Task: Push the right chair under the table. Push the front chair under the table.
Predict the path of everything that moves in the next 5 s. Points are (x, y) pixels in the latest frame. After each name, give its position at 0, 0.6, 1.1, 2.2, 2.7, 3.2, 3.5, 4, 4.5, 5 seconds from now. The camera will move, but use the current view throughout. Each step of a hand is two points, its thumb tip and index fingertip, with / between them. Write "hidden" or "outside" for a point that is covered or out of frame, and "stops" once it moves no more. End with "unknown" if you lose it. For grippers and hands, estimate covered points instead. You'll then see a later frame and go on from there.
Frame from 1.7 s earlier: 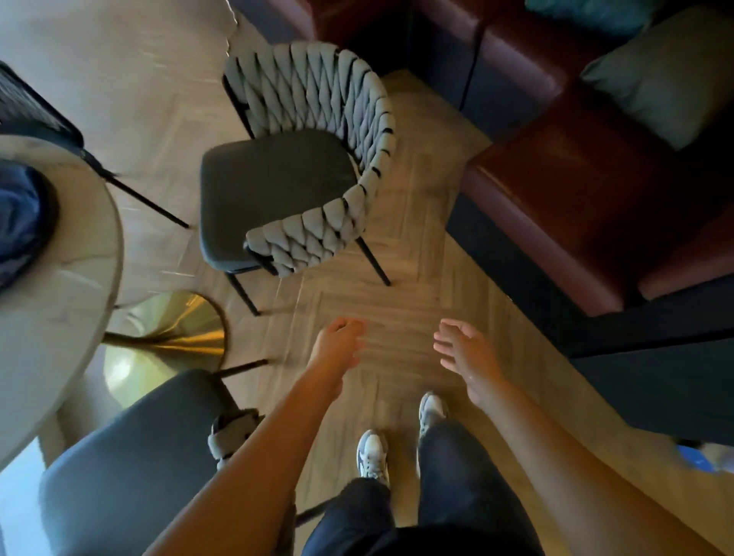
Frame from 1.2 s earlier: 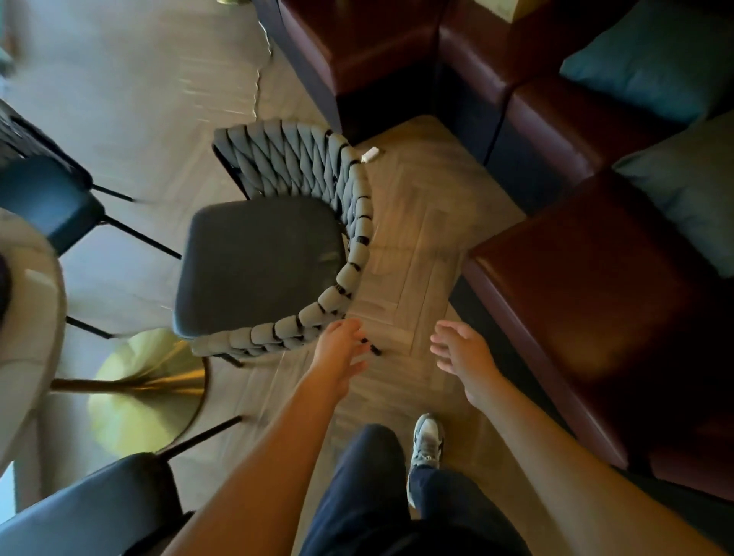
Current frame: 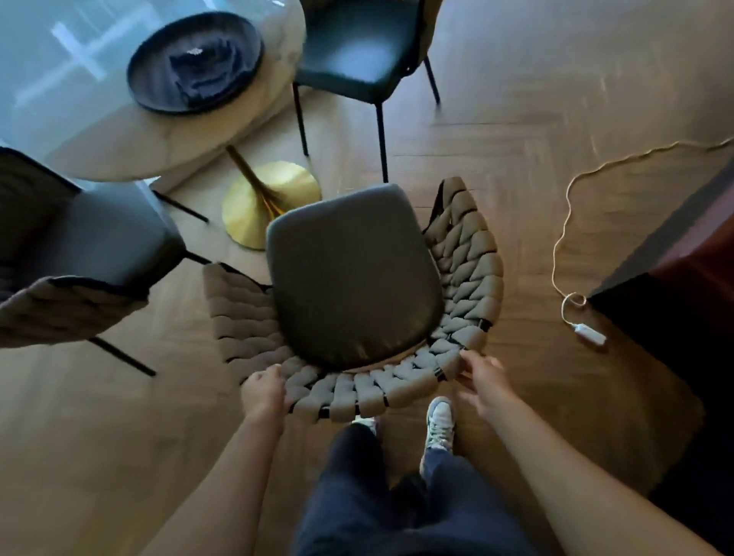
woven-back chair with dark gray seat: (358, 300) (362, 300) (357, 269) (352, 115) stops
left hand: (279, 369)/(285, 377) (289, 384)/(271, 400) (310, 352)/(301, 367) (322, 263)/(304, 269) (431, 128)/(436, 126) (493, 16)/(498, 18) outside outside outside outside
right hand: (460, 353)/(468, 356) (458, 334)/(478, 333) (453, 265)/(483, 257) (457, 200)/(458, 205) (526, 134)/(526, 134) (555, 21)/(553, 20) outside outside outside outside

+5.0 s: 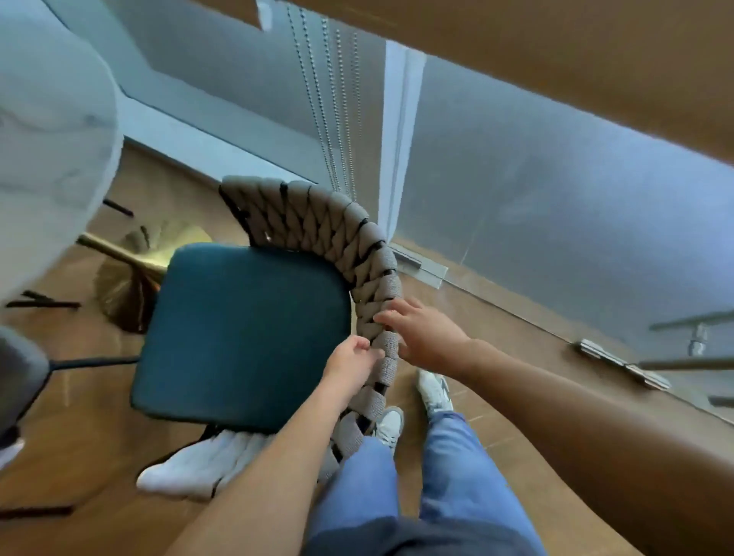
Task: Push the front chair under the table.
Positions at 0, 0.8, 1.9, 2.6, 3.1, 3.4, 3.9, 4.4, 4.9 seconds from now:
woven-back chair with teal seat: (266, 336) (267, 341) (237, 328) (246, 328) (250, 324) (253, 316) (249, 310) stops
left hand: (381, 348)/(373, 347) (374, 388)/(360, 371) (240, 426)/(225, 417) (171, 467)/(168, 488) (171, 467)/(167, 485) (166, 450)/(160, 469) (157, 439)/(150, 459) stops
right hand: (401, 339)/(377, 317) (384, 335)/(372, 334) (283, 380)/(275, 368) (315, 282)/(331, 267) (317, 281)/(324, 262) (317, 273)/(325, 255) (311, 265)/(317, 248) (311, 265)/(320, 248) (312, 263)/(325, 241)

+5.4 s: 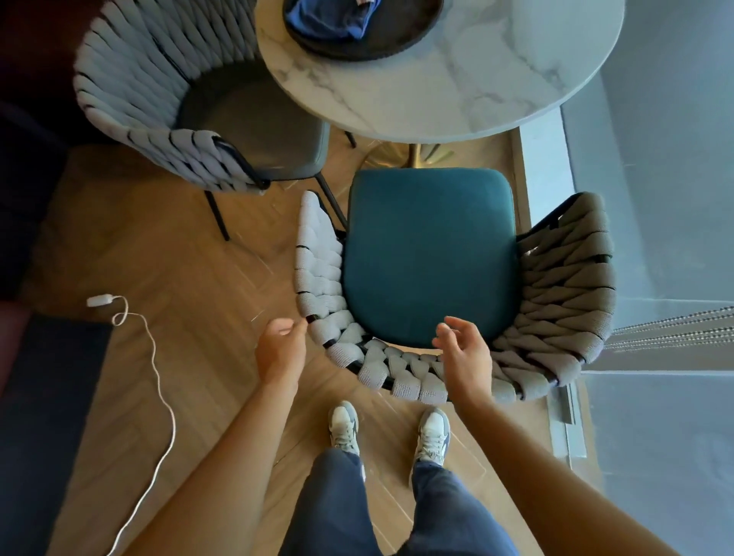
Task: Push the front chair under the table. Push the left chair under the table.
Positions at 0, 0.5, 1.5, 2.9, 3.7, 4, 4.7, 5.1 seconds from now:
woven-back chair with dark gray seat: (224, 112) (224, 112) (224, 112) (238, 125) (241, 124) (251, 134) (263, 146) (273, 151)
left hand: (300, 318)/(300, 322) (150, 288)/(157, 291) outside (104, 38)/(118, 45) (95, 31)/(114, 38) outside outside outside
right hand: (442, 325)/(443, 318) (220, 283)/(230, 280) (44, 86)/(59, 78) (91, 66)/(117, 67) (82, 41)/(109, 45) (104, 94)/(104, 128) (112, 103)/(125, 126) (118, 104)/(131, 125)

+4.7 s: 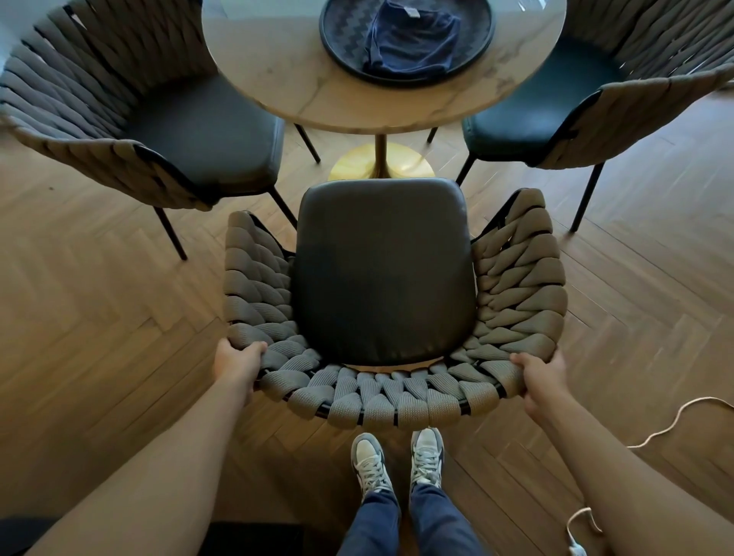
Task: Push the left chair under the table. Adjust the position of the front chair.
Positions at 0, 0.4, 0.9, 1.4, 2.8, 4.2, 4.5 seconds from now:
woven-back chair with dark gray seat: (387, 296) (388, 288) (385, 289) (386, 288) (221, 138) stops
left hand: (267, 342)/(248, 337) (272, 332)/(254, 328) (269, 334)/(251, 332) (269, 335)/(251, 333) (244, 332)/(240, 330) outside outside
right hand: (509, 357)/(536, 335) (512, 344)/(536, 322) (509, 342)/(533, 321) (509, 344)/(537, 323) (399, 314)/(410, 295) outside/(2, 92) outside/(23, 77)

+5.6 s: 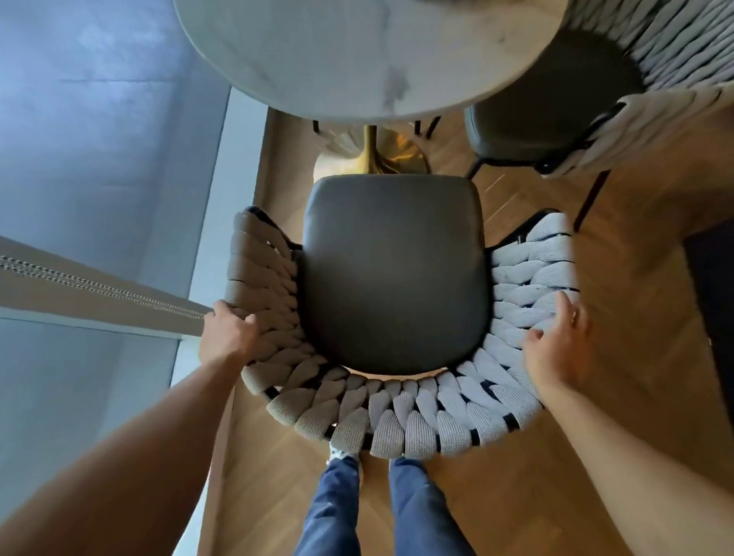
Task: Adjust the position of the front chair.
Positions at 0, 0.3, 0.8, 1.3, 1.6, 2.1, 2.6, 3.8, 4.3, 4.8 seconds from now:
woven-back chair with dark gray seat: (396, 300) (396, 301) (380, 300) (369, 304) (371, 305) (365, 316) (362, 313) (377, 302) (350, 328) (336, 324)
left hand: (248, 318)/(228, 317) (248, 306)/(230, 306) (226, 301)/(207, 303) (213, 302)/(193, 305) (215, 304)/(196, 309) (206, 323)/(187, 325) (203, 316)/(183, 319) (224, 302)/(205, 303) (185, 339)/(164, 339) (173, 346)/(149, 344)
right hand: (538, 336)/(559, 297) (556, 331)/(590, 314) (533, 328)/(568, 311) (514, 335)/(551, 320) (520, 338)/(557, 321) (513, 350)/(550, 333) (507, 348)/(544, 329) (528, 330)/(565, 313) (490, 368)/(528, 350) (478, 363)/(513, 343)

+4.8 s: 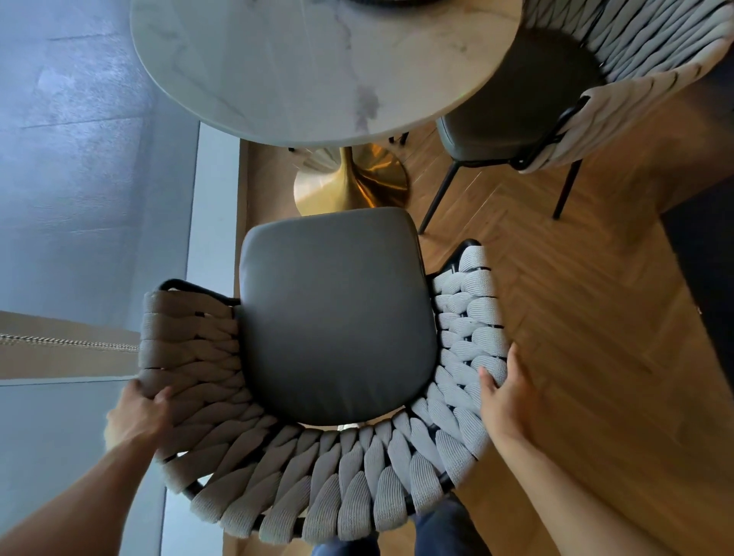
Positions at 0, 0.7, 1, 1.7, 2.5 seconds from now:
woven-back chair with dark gray seat: (335, 345) (346, 302) (347, 299) (356, 297) (359, 298)
left hand: (171, 394)/(146, 395) (193, 328)/(173, 333) (196, 321)/(177, 327) (207, 319)/(188, 326) (204, 319)/(187, 325)
right hand: (482, 371)/(514, 346) (492, 313)/(523, 291) (496, 307)/(528, 286) (506, 308)/(538, 286) (505, 313)/(539, 291)

